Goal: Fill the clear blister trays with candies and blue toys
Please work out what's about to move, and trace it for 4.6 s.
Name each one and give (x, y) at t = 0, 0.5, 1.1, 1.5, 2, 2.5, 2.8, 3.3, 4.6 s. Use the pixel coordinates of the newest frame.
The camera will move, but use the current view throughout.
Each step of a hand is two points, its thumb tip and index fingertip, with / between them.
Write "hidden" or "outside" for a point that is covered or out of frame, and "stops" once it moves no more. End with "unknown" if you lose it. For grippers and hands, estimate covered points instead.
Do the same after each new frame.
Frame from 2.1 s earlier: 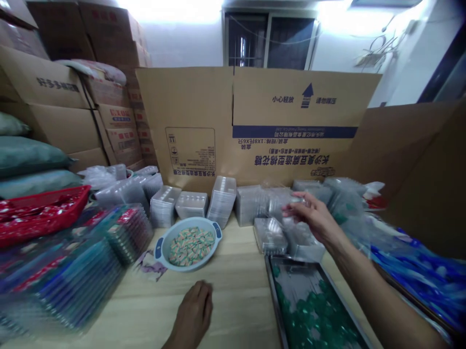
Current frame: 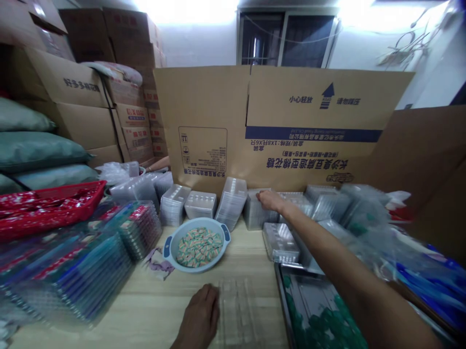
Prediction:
clear blister tray: (237, 313) (237, 313) (237, 313) (237, 313) (237, 313) (237, 313) (237, 313) hidden (230, 320)
clear blister tray: hidden hidden hidden hidden (255, 193) (266, 181) (264, 210) (219, 339) (155, 346)
left hand: (213, 302)/(219, 301) (212, 303)/(219, 300) (212, 304)/(219, 302) (212, 304)/(219, 299) (211, 306)/(219, 299) (211, 305)/(219, 297) (216, 298)/(220, 301) (206, 340)/(207, 326) (216, 339)/(216, 332)
right hand: (263, 203)/(260, 202) (273, 186)/(270, 185) (258, 205)/(259, 203) (256, 206)/(257, 202) (265, 197)/(260, 195) (273, 175)/(271, 177) (276, 199)/(279, 202) (250, 310)/(252, 313) outside/(227, 304)

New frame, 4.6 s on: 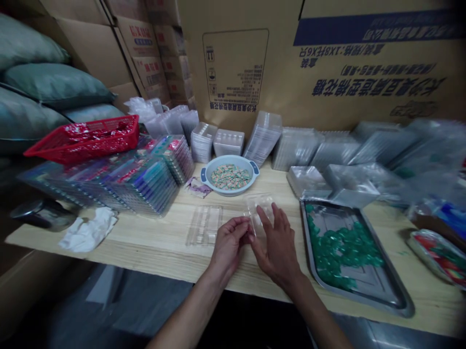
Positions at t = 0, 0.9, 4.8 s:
clear blister tray: (261, 217) (259, 205) (259, 205)
left hand: (253, 222)/(250, 221) (242, 260)/(242, 238) unknown

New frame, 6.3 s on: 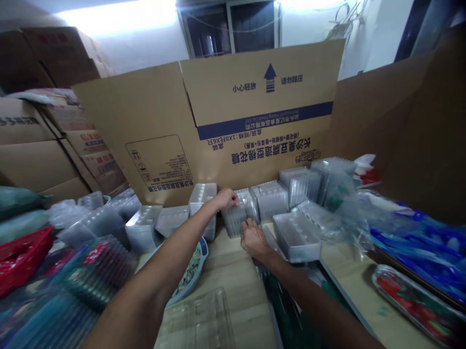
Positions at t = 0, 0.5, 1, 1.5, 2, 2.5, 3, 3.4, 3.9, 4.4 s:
clear blister tray: (240, 202) (240, 200) (241, 198) (236, 172) outside outside outside outside outside outside
left hand: (237, 206)/(236, 207) (234, 206)/(239, 204) (237, 207)/(239, 205) (227, 168)/(224, 175) (193, 329)/(201, 311) outside outside outside outside outside
right hand: (244, 233)/(243, 231) (245, 230)/(242, 209) (247, 218)/(240, 204) (248, 205)/(250, 189) (214, 323)/(219, 267) outside/(181, 348) outside/(179, 340) outside unknown

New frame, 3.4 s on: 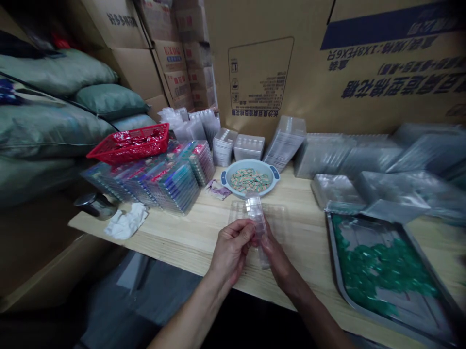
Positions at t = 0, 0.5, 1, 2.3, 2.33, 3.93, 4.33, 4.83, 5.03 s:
clear blister tray: (256, 223) (261, 237) (255, 233) (250, 238) (250, 238) (201, 218) (214, 216) stops
left hand: (257, 227)/(254, 225) (257, 230)/(253, 237) (261, 226)/(252, 214) (249, 233)/(237, 206) (248, 231)/(235, 206) (236, 230)/(237, 215) (295, 164)/(295, 162) (332, 142)/(329, 139) (336, 141)/(328, 140)

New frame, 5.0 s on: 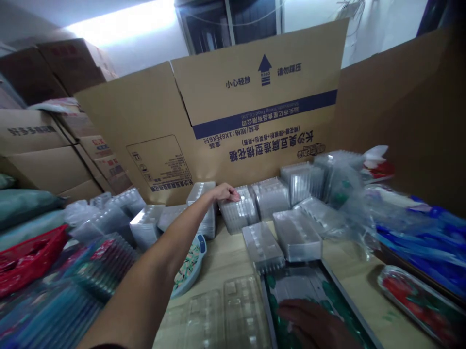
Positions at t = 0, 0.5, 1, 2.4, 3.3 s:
clear blister tray: (237, 198) (239, 198) (237, 194) outside outside
left hand: (242, 202)/(238, 201) (237, 202)/(240, 203) (237, 200)/(239, 200) outside outside

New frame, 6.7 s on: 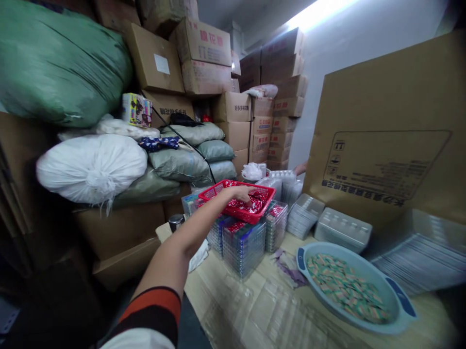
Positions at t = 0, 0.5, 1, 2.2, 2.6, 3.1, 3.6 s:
bunch of red candy packets: (249, 201) (248, 197) (279, 190) outside outside outside outside
red candy packet: hidden hidden hidden (216, 278) (222, 312) (225, 312) (225, 312)
red candy packet: hidden hidden hidden hidden hidden (312, 339) (270, 289)
left hand: (248, 205)/(257, 191) (259, 195)/(256, 194) (285, 182)/(283, 176) (214, 275)/(218, 270) (219, 295)/(221, 287) outside/(324, 329) (264, 289)/(271, 284)

